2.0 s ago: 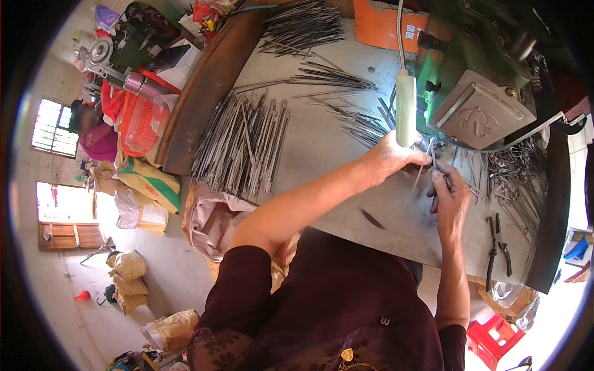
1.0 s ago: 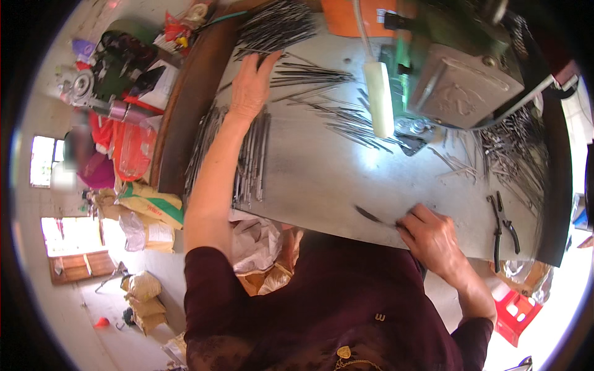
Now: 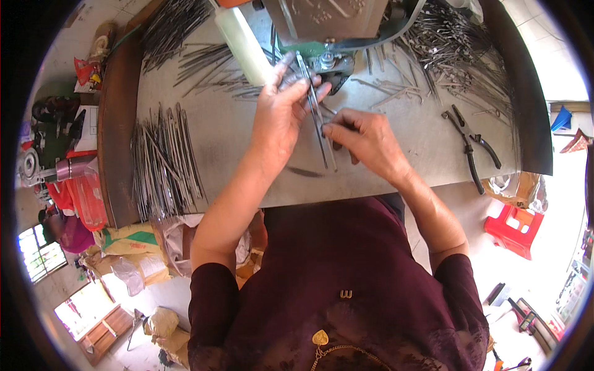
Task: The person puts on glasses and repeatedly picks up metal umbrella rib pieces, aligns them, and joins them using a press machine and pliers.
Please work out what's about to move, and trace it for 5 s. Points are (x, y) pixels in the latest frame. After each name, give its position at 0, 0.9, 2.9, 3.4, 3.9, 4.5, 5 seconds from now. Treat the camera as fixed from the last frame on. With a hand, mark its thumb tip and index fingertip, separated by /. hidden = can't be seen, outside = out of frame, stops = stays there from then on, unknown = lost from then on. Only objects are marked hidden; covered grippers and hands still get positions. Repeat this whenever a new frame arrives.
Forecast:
short metal rib piece: (334, 116) (332, 114) (326, 145) (352, 129) (378, 113) (363, 181) (344, 91)
short metal rib strut: hidden hidden (334, 117) (326, 114) (345, 146) (348, 175) (350, 75)
left hand: (304, 82)/(294, 58) (292, 89)/(284, 68) (84, 120)/(73, 122) (259, 104)/(263, 91) (228, 46)/(228, 39) (235, 48)/(238, 34) (313, 68)/(314, 64)
right hand: (327, 130)/(331, 134) (325, 134)/(331, 142) (329, 147)/(329, 142) (345, 125)/(349, 118) (367, 123)/(371, 119) (379, 170)/(366, 165) (342, 76)/(341, 87)

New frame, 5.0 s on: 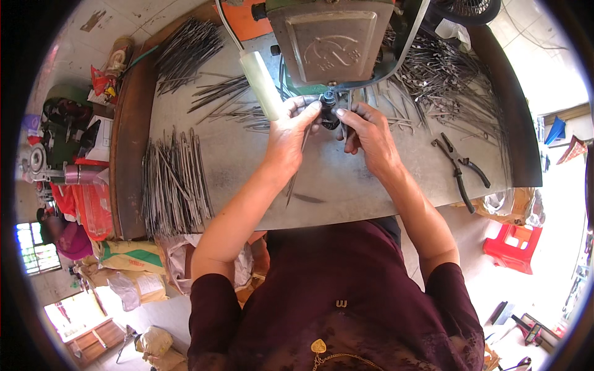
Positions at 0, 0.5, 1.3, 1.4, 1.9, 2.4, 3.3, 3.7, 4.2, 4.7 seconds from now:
short metal rib strut: (350, 111) (348, 111) (349, 113) (348, 114) (347, 114) (344, 113) (344, 113) (352, 116) (340, 122) (343, 135)
long metal umbrella rib: (300, 156) (302, 155) (311, 152) (315, 151) (327, 150) (331, 145) (331, 146) (318, 148) (318, 146) (328, 164)
left hand: (318, 105)/(319, 101) (326, 103)/(325, 96) (325, 105)/(321, 98) (322, 105)/(317, 98) (324, 104)/(321, 99) (328, 103)/(327, 97) (326, 104)/(325, 97) (332, 101)/(326, 97) (319, 118)/(313, 109) (332, 164)/(323, 136)
right hand: (343, 112)/(342, 122) (340, 108)/(337, 110) (339, 108)/(337, 112) (340, 108)/(338, 113) (340, 116)/(344, 123) (338, 118)/(340, 122) (337, 117)/(338, 120) (344, 112)/(345, 115) (337, 115)/(337, 120) (336, 143)/(336, 131)

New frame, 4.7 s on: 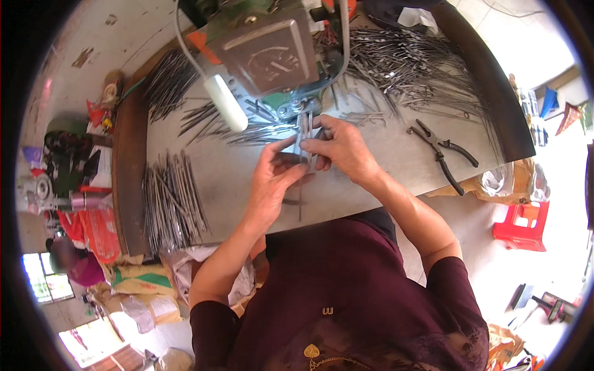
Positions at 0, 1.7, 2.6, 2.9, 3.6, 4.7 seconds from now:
short metal rib strut: (310, 137) (325, 91) hidden hidden hidden hidden
long metal umbrella rib: (301, 167) (281, 104) (280, 106) (280, 106) (286, 113) (284, 154)
left hand: (304, 166)/(294, 141) (269, 105)/(266, 104) (267, 108)/(267, 109) (270, 107)/(269, 107) (248, 109)/(250, 107) (287, 111)/(285, 106)
right hand: (304, 145)/(305, 134) (335, 99)/(330, 99) (331, 98)/(326, 99) (333, 97)/(327, 99) (339, 104)/(334, 107) (317, 131)/(318, 124)

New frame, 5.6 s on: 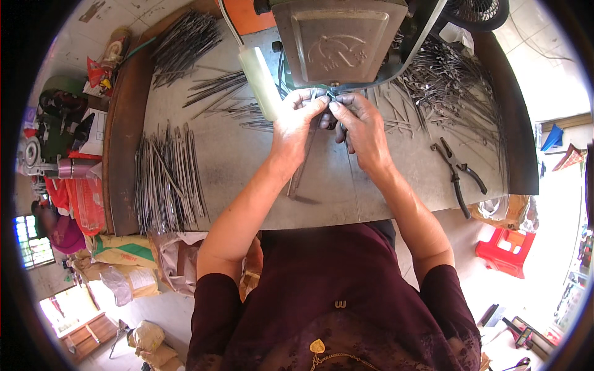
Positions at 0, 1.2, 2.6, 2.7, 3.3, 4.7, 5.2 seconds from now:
long metal umbrella rib: (303, 153) (309, 150) (325, 158) (324, 158) (328, 149) (275, 137) (296, 101)
thin metal rib wire: (350, 162) (349, 161) (357, 178) (358, 178) (358, 155) hidden hidden
short dark metal rib piece: hidden hidden hidden hidden hidden (377, 136) (360, 125)
left hand: (324, 99)/(324, 93) (324, 99)/(325, 93) (323, 114)/(319, 112) (324, 114)/(320, 112) (329, 105)/(318, 101) (277, 144)/(276, 136) (293, 110)/(290, 102)
right hand: (336, 107)/(333, 107) (337, 103)/(331, 105) (339, 113)/(334, 116) (339, 114)/(334, 116) (340, 108)/(332, 109) (390, 141)/(390, 135) (363, 129)/(362, 125)

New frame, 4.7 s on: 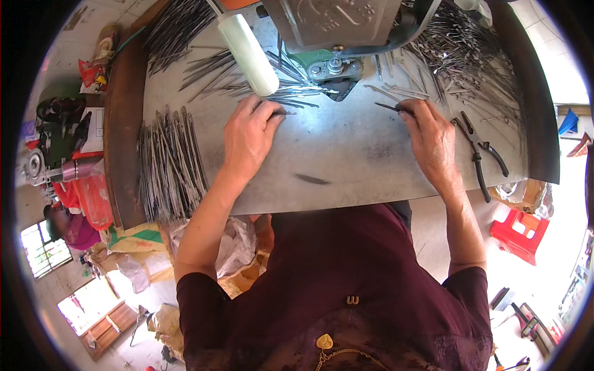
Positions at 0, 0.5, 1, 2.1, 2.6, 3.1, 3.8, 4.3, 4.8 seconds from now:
long metal umbrella rib: (278, 113) (299, 73) (323, 67) hidden (333, 96) hidden hidden hidden hidden
short dark metal rib piece: (392, 109) (373, 97) (346, 84) (353, 85) (358, 100) (356, 116) (352, 138) (344, 143) (344, 88)
long metal umbrella rib: hidden hidden hidden hidden hidden hidden (282, 155) (305, 157) (306, 134)
short metal rib strut: hidden hidden hidden hidden hidden hidden hidden (353, 136) (352, 78)
left hand: (281, 120)/(279, 111) (296, 82)/(292, 74) (324, 70)/(324, 60) (324, 73)/(322, 64) (338, 86)/(336, 80) (253, 45)/(251, 36) (322, 107)/(317, 93) (331, 106)/(329, 97) (329, 69)/(327, 62)
right hand: (407, 115)/(406, 107) (376, 101)/(375, 96) (350, 91)/(350, 81) (356, 86)/(358, 87) (361, 104)/(356, 96) (381, 154)/(369, 131) (348, 134)/(353, 141) (348, 143)/(349, 148) (348, 75)/(343, 79)

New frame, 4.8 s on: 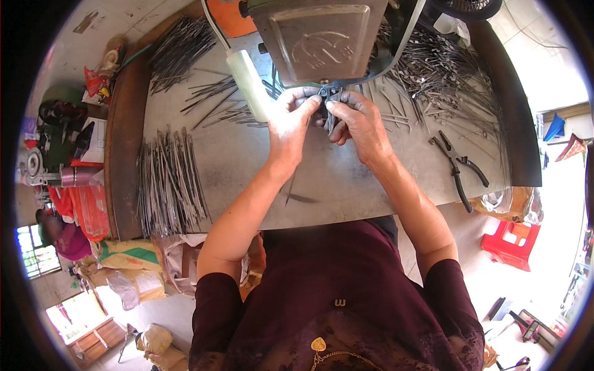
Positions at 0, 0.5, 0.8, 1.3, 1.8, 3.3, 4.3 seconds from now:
long metal umbrella rib: (297, 158) (297, 157) (299, 156) (301, 156) (307, 154) (313, 150) (330, 146)
right hand: (334, 104)/(330, 108) (333, 107)/(330, 111) (335, 107)/(330, 111) (334, 105)/(328, 111) (334, 107)/(330, 110) (334, 107)/(329, 112) (335, 116)/(337, 121)

